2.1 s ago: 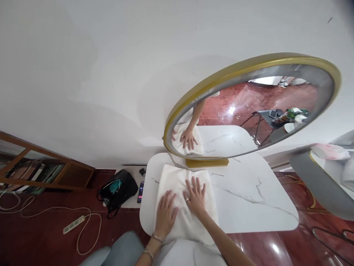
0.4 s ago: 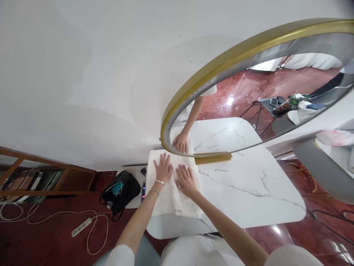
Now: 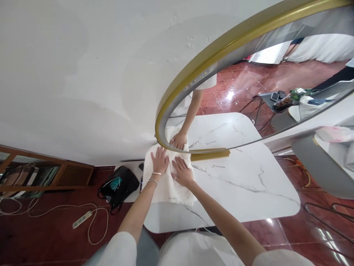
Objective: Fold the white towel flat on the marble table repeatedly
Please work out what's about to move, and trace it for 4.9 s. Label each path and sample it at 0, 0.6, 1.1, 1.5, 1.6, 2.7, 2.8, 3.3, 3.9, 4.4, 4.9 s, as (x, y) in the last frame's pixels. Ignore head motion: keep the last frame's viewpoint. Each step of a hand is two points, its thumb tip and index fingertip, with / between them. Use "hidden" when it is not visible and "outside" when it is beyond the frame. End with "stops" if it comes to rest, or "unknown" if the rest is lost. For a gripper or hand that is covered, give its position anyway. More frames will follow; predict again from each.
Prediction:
white towel: (169, 176) (173, 204) (166, 178) (169, 180) (171, 188) (222, 190) (222, 190) (205, 200) (203, 198) (207, 200) (207, 196)
left hand: (167, 157)/(166, 150) (171, 212)/(163, 200) (158, 184)/(154, 174) (161, 189)/(156, 178) (164, 196)/(158, 185) (216, 198)/(213, 185) (213, 199)/(210, 186) (186, 192)/(183, 186) (176, 174)/(172, 168) (178, 178)/(176, 176) (172, 177)/(174, 171)
right hand: (172, 174)/(172, 162) (181, 205)/(175, 194) (165, 200)/(162, 185) (169, 202)/(164, 188) (172, 208)/(167, 194) (223, 216)/(220, 197) (221, 216)/(218, 197) (214, 187)/(208, 182) (215, 168)/(213, 165) (222, 168)/(218, 164) (228, 162)/(221, 161)

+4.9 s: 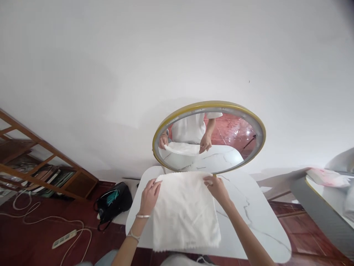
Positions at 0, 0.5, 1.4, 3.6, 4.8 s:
white towel: (185, 209) (173, 141) (177, 145) (178, 136) (218, 168)
left hand: (159, 185)/(163, 181) (155, 136)/(148, 126) (158, 144)/(153, 138) (163, 131)/(162, 126) (221, 171)/(226, 173)
right hand: (208, 183)/(203, 181) (182, 135)/(188, 124) (173, 147)/(168, 138) unknown

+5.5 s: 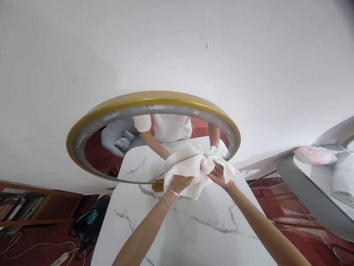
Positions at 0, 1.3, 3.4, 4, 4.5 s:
white towel: (197, 171) (188, 178) (171, 186) (116, 129) (150, 176)
left hand: (190, 173)/(196, 172) (179, 180)/(185, 178) (161, 187)/(166, 186) (86, 131)/(95, 124) (134, 179)/(138, 180)
right hand: (209, 169)/(201, 173) (194, 181)/(188, 179) unknown

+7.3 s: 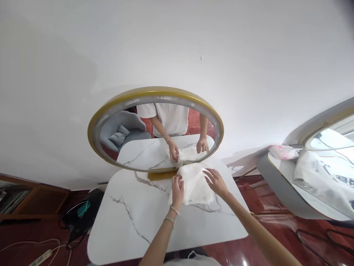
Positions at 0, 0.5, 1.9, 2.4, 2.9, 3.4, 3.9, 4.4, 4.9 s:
white towel: (194, 185) (190, 212) (186, 216) (186, 216) (186, 217) (185, 218) (191, 207) (196, 197) (212, 189)
left hand: (182, 181)/(183, 179) (174, 215)/(177, 210) (185, 188)/(183, 192) (188, 187)/(186, 187) (191, 186)/(188, 189) (192, 201)/(189, 188) (169, 204)/(168, 199) (164, 195)/(165, 196) (167, 174)/(165, 175)
right hand: (206, 177)/(201, 173) (190, 185)/(191, 180) (189, 178)/(193, 183) (191, 181)/(196, 182) (194, 180)/(197, 182) (197, 180)/(200, 180) (216, 175)/(218, 175) (229, 177)/(232, 176) (256, 171)/(251, 170)

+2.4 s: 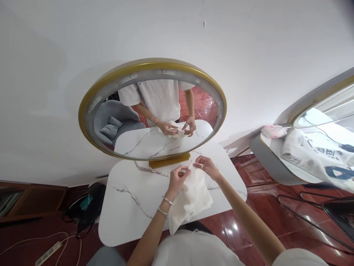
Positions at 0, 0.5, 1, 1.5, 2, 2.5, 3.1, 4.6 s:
white towel: (191, 196) (192, 196) (191, 197) (195, 187) (200, 178) (216, 169) (245, 189) (212, 169)
left hand: (190, 170)/(189, 170) (194, 169)/(191, 172) (196, 182)/(191, 171) (173, 187)/(172, 183) (169, 180)/(169, 181) (172, 159)/(170, 160) (201, 177)/(199, 171) (202, 149)/(198, 144)
right hand: (194, 164)/(197, 165) (196, 163)/(199, 165) (200, 163)/(201, 163) (217, 157)/(219, 156) (231, 156)/(232, 156) (256, 149)/(250, 149) (286, 154)/(278, 146) (207, 150)/(204, 143)

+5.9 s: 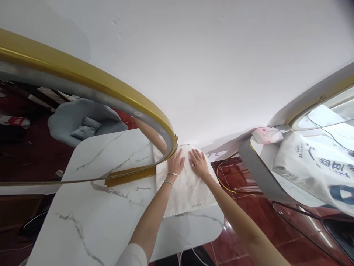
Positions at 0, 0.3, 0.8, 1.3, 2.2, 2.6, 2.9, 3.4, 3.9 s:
white towel: (187, 183) (189, 201) (190, 220) (184, 191) (172, 217) (163, 223) (128, 231) (126, 233) (127, 230)
left hand: (183, 158)/(181, 150) (183, 188)/(178, 175) (185, 223)/(181, 205) (180, 197)/(176, 184) (170, 226)/(163, 209) (154, 200)/(148, 187) (121, 208)/(118, 195) (130, 242)/(124, 224) (116, 261)/(114, 239)
right hand: (191, 160)/(190, 153) (196, 182)/(195, 170) (197, 213)/(197, 198) (188, 182)/(184, 172) (173, 199)/(173, 184) (164, 192)/(165, 180) (135, 203)/(137, 189) (137, 203)/(137, 190) (138, 206)/(140, 193)

